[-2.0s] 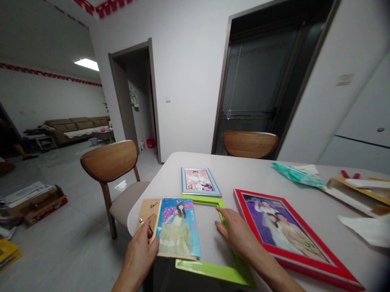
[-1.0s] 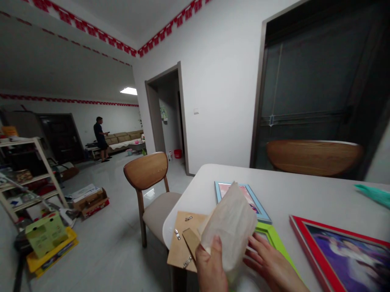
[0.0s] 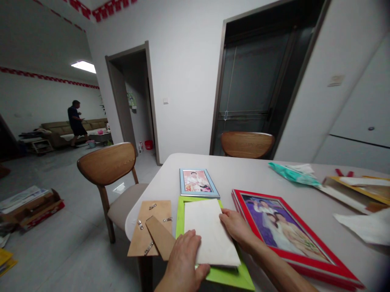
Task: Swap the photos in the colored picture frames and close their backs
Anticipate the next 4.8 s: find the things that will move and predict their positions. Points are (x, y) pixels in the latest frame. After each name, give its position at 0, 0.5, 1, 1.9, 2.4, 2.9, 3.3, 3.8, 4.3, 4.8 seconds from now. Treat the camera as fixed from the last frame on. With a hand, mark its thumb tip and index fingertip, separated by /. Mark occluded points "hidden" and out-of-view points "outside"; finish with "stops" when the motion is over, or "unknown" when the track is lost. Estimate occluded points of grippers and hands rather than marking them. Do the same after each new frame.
green picture frame: (208, 236) (208, 236) (208, 236) (208, 236) (200, 232) stops
brown backing board of green frame: (152, 228) (152, 228) (152, 228) (202, 228) (200, 229) (199, 225) (199, 225) (198, 229) (198, 230) (200, 220)
left hand: (203, 269)/(200, 238) (208, 267)/(207, 248) (143, 263)/(150, 233) (198, 262)/(197, 231) (205, 282)/(196, 245) (198, 289)/(195, 261) (196, 288)/(193, 260) (196, 280)/(193, 256) (195, 277)/(193, 253) (193, 281)/(192, 244)
right hand: (220, 216)/(212, 215) (216, 220)/(219, 219) (172, 238)/(171, 226) (223, 250)/(215, 231) (220, 253)/(211, 237) (210, 278)/(197, 258) (209, 270)/(197, 253) (213, 229)/(211, 233) (216, 235)/(209, 227) (184, 232)/(184, 232)

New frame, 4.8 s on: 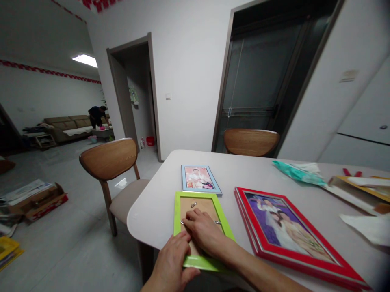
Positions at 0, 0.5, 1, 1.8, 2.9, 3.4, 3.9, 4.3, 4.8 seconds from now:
green picture frame: (201, 227) (203, 230) (201, 228) (237, 221) (284, 218) stops
brown backing board of green frame: (202, 217) (200, 231) (197, 228) (233, 217) hidden hidden hidden hidden hidden
light blue picture frame: (199, 179) (199, 179) (199, 179) (199, 179) (199, 179) (200, 178) (199, 180) (200, 180) (181, 209)
pink photo of child in white: (199, 178) (199, 178) (199, 178) (199, 178) (199, 178) (199, 178) (199, 178) (199, 178) (180, 208)
left hand: (194, 276)/(193, 240) (193, 275)/(194, 239) (193, 277)/(192, 240) (228, 257)/(205, 221) (261, 237)/(264, 223) (208, 206)/(202, 190) (204, 206)/(197, 189) (204, 204)/(197, 187) (210, 257)/(197, 227)
right hand: (186, 228)/(185, 229) (193, 204)/(193, 207) (194, 197)/(195, 198) (224, 221)/(213, 222) (303, 212)/(293, 206) (234, 219)/(225, 205) (216, 219)/(213, 207) (218, 216)/(215, 205) (215, 220)/(213, 208)

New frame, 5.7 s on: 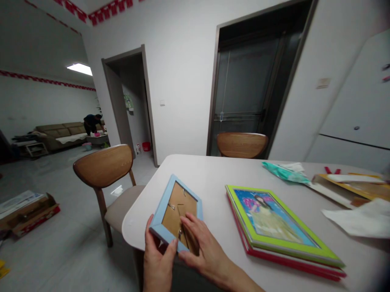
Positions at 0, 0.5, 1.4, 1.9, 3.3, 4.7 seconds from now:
light blue picture frame: (179, 213) (190, 225) (192, 227) (192, 224) (194, 227) (198, 223)
brown backing board of blue frame: (180, 213) (189, 222) (190, 223) (189, 210) (184, 215) (140, 215)
left hand: (172, 235)/(154, 218) (171, 257)/(165, 241) (181, 262)/(182, 249) (179, 262)/(181, 251) (182, 247)/(179, 226) (176, 219)/(176, 201)
right hand: (181, 255)/(181, 219) (209, 267)/(195, 246) (209, 219)/(203, 220) (181, 222)/(180, 225) (199, 224)/(193, 216) (209, 210)/(212, 196)

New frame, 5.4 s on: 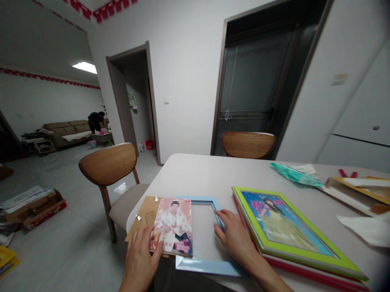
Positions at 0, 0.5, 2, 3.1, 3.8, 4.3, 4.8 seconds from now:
light blue picture frame: (204, 233) (207, 232) (202, 231) (211, 233) (202, 229) (199, 226) (200, 225)
pink photo of child in white: (174, 225) (174, 223) (200, 229) (209, 230) hidden hidden hidden
brown backing board of blue frame: (144, 217) (144, 217) (144, 217) (168, 222) (203, 228) (200, 223) (200, 221)
left hand: (159, 240)/(158, 229) (167, 252)/(177, 230) (202, 266)/(201, 247) (149, 241)/(152, 227) (197, 258)/(199, 249) (195, 270)/(195, 255) (196, 271)/(194, 254)
right hand: (218, 224)/(214, 213) (189, 224)/(186, 207) (209, 219)/(207, 214) (177, 241)/(171, 227) (219, 248)/(211, 237) (206, 253)/(197, 247) (206, 251)/(197, 248)

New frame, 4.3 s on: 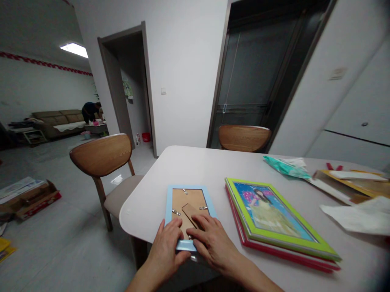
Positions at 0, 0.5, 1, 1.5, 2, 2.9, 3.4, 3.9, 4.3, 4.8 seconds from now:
light blue picture frame: (191, 215) (192, 215) (191, 215) (191, 216) (191, 217) (191, 219) (193, 222) (189, 218) (191, 224) (204, 211)
brown backing board of blue frame: (190, 212) (191, 211) (189, 213) (190, 215) (191, 215) (191, 212) (189, 222) (184, 217) (188, 224) (213, 208)
left hand: (185, 255)/(185, 242) (186, 256)/(185, 241) (186, 256)/(186, 238) (185, 256)/(186, 237) (185, 256)/(186, 235) (186, 263)/(185, 229) (185, 262)/(184, 230) (184, 247)/(185, 236) (186, 264)/(185, 240) (197, 247)/(192, 244)
right hand: (196, 240)/(187, 235) (197, 238)/(187, 236) (203, 245)/(192, 247) (207, 213)/(201, 210) (206, 208)/(205, 215) (176, 214)/(175, 219) (186, 195)/(186, 198) (184, 191)/(185, 194) (187, 187)/(188, 188) (203, 211)/(187, 221)

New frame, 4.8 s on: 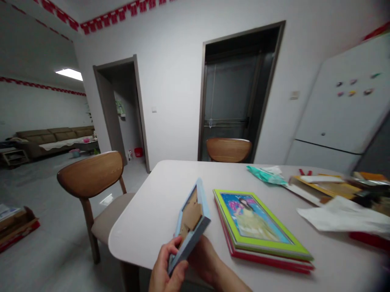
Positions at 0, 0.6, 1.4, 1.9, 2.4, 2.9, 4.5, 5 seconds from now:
green picture frame: (251, 219) (251, 219) (207, 217) (182, 205) stops
light blue picture frame: (191, 223) (251, 207) (206, 196) (181, 188) (181, 188) (181, 188) (191, 255) (189, 254)
pink photo of child in white: hidden (257, 203) (207, 191) (180, 183) (180, 183) (180, 183) hidden hidden
brown backing board of blue frame: (191, 217) hidden hidden hidden hidden hidden (188, 249) (186, 245)
red picture frame with family photo: (262, 259) (262, 259) (213, 223) (181, 211) stops
left hand: (183, 260)/(180, 258) (241, 224)/(235, 216) (188, 220)/(181, 202) (163, 207)/(158, 194) (188, 181)/(170, 152) (167, 168)/(181, 193) (163, 236)/(163, 223) (165, 245)/(164, 226)
right hand: (190, 224)/(176, 235) (266, 202)/(264, 193) (222, 205)/(217, 199) (202, 187)/(207, 181) (185, 179)/(194, 153) (200, 166)/(196, 190) outside/(158, 277) (180, 275)/(173, 257)

